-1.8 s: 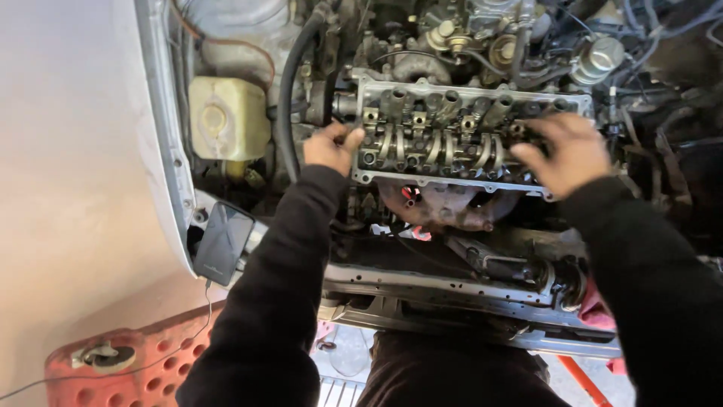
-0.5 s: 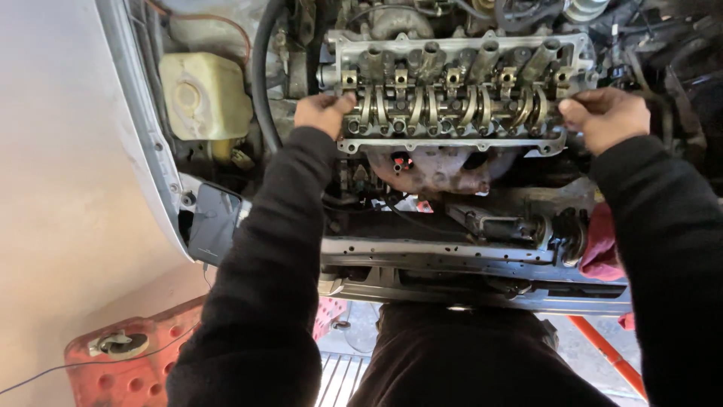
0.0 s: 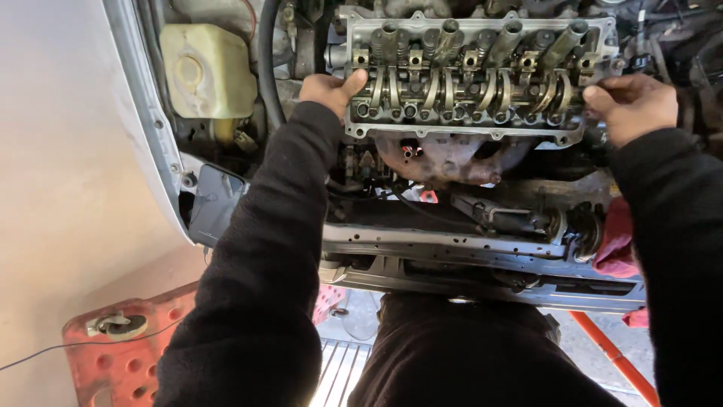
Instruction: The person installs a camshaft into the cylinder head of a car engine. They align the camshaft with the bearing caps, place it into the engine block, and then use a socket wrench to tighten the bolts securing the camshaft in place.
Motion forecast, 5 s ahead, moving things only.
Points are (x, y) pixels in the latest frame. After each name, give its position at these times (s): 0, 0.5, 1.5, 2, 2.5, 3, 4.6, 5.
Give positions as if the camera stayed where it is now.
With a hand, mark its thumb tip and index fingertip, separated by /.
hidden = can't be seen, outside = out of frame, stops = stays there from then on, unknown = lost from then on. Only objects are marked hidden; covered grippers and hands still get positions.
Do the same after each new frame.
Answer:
rocker arm shaft assembly: (465, 95) (467, 91) (457, 94) (453, 94) (466, 82) (466, 83) (456, 66) (459, 78)
left hand: (364, 77)/(345, 103) (365, 82)/(347, 71) (347, 84)/(344, 82) (350, 86)/(344, 87) (358, 69)/(357, 69) (353, 79)/(351, 81) (359, 54)/(364, 41) (383, 116)/(389, 57)
right hand: (593, 94)/(602, 89) (582, 93)/(603, 89) (569, 90)/(582, 91) (497, 102)/(517, 73) (426, 104)/(427, 72) (426, 102)/(426, 71) (374, 118)/(371, 39) (527, 122)/(543, 53)

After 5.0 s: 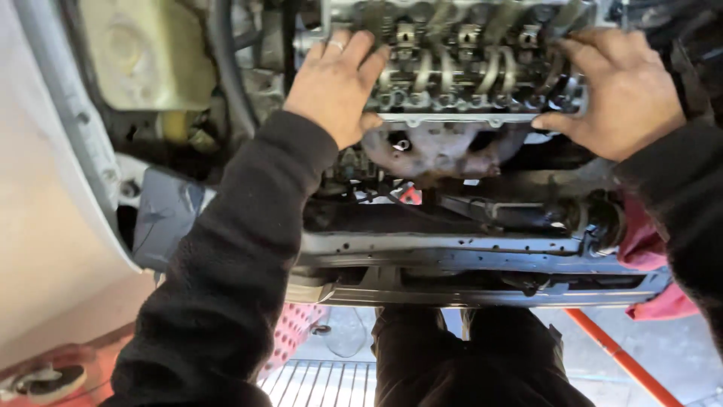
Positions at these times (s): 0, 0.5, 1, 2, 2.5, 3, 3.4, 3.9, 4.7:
rocker arm shaft assembly: (463, 74) (492, 80) (470, 81) (492, 87) (500, 95) (507, 91) (458, 92) (474, 91) (530, 91)
left hand: (372, 117)/(380, 45) (436, 119)/(465, 43) (417, 123)/(448, 33) (466, 137)/(487, 48) (474, 122)/(508, 61) (480, 133)/(517, 48) (527, 134)/(574, 64) (539, 131)/(581, 71) (531, 109)/(546, 70)
right hand: (539, 125)/(562, 45) (517, 130)/(539, 49) (476, 125)/(493, 44) (511, 135)/(527, 56) (516, 127)/(523, 60) (541, 142)/(564, 45) (568, 142)/(591, 68) (579, 137)/(601, 67) (604, 114)/(623, 78)

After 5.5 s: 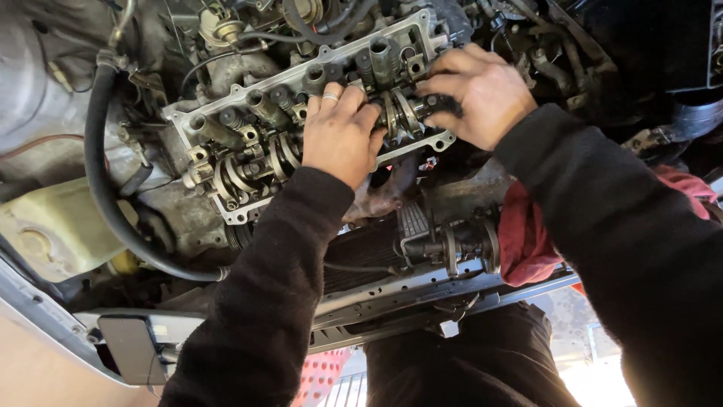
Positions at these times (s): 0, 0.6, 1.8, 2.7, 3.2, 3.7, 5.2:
rocker arm shaft assembly: (328, 141) (318, 142) (302, 135) (310, 116) (325, 142) (312, 133) (300, 142)
left hand: (381, 134)/(376, 117) (391, 129)/(386, 114) (380, 120)/(363, 117) (375, 120)/(362, 100) (383, 140)/(368, 137) (381, 115)/(369, 106) (372, 128)/(362, 122)
right hand: (431, 122)/(427, 88) (430, 120)/(425, 93) (438, 101)/(433, 82) (440, 92)/(433, 69) (443, 114)/(443, 87) (443, 108)/(437, 82) (429, 105)/(438, 88)

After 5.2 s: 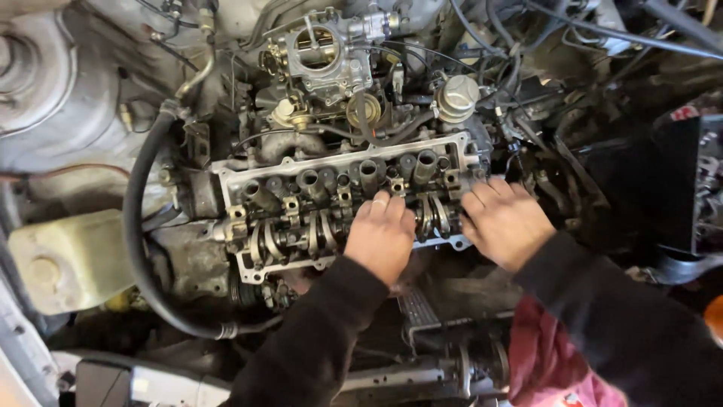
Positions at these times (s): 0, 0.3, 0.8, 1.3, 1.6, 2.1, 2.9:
rocker arm shaft assembly: (345, 228) (338, 227) (368, 219) (364, 208) stops
red rag: (551, 362) (551, 362) (634, 354) outside outside outside outside
left hand: (412, 229)/(404, 222) (395, 243)/(390, 239) (362, 232)/(354, 234) outside outside outside outside
right hand: (464, 221)/(474, 209) (471, 257)/(494, 239) (528, 399)/(541, 341) outside outside outside outside/(669, 401)

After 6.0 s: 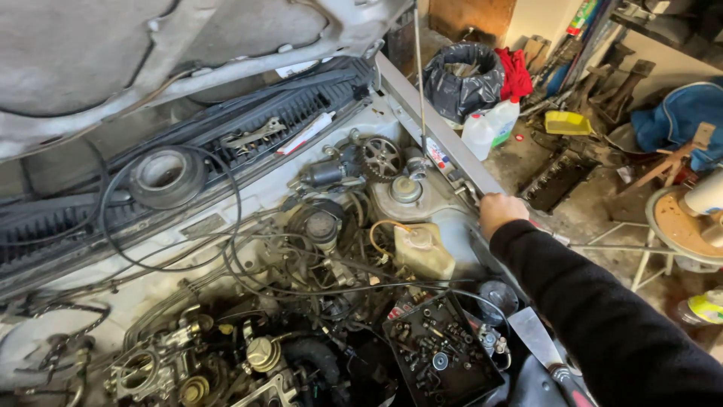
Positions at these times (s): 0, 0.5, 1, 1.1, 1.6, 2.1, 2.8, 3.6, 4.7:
ratchet wrench: (472, 198) (480, 212) outside outside outside outside outside outside outside
steel socket: (460, 188) (463, 195) outside outside outside outside hidden hidden hidden
right hand: (485, 212)/(490, 211) (484, 232)/(500, 222) outside outside outside outside outside outside outside

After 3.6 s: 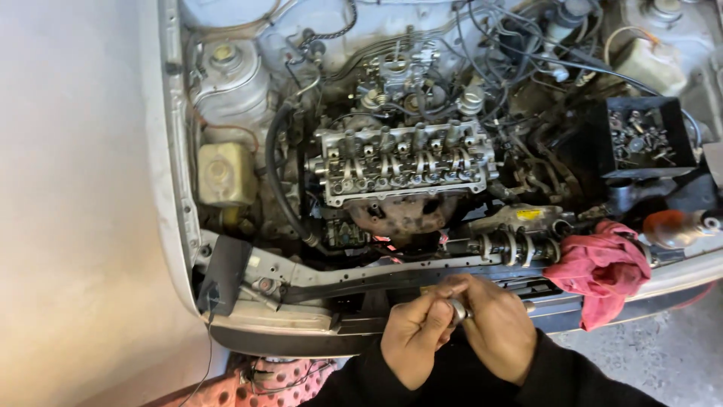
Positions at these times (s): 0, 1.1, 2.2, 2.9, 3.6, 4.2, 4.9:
ratchet wrench: (461, 311) (498, 176) (519, 141) (546, 136) (540, 129) (529, 124) (523, 128)
left hand: (440, 304)/(458, 294) (511, 180)/(499, 174) (537, 128)/(512, 127) (562, 127)/(542, 120) (536, 136)/(536, 114) (513, 130)/(514, 120) (506, 131)/(519, 112)
right hand: (465, 308)/(453, 284) (495, 181)/(499, 150) (516, 151)/(516, 149) (534, 146)/(529, 138) (528, 141)/(526, 131) (536, 113)/(531, 123) (537, 118)/(532, 131)

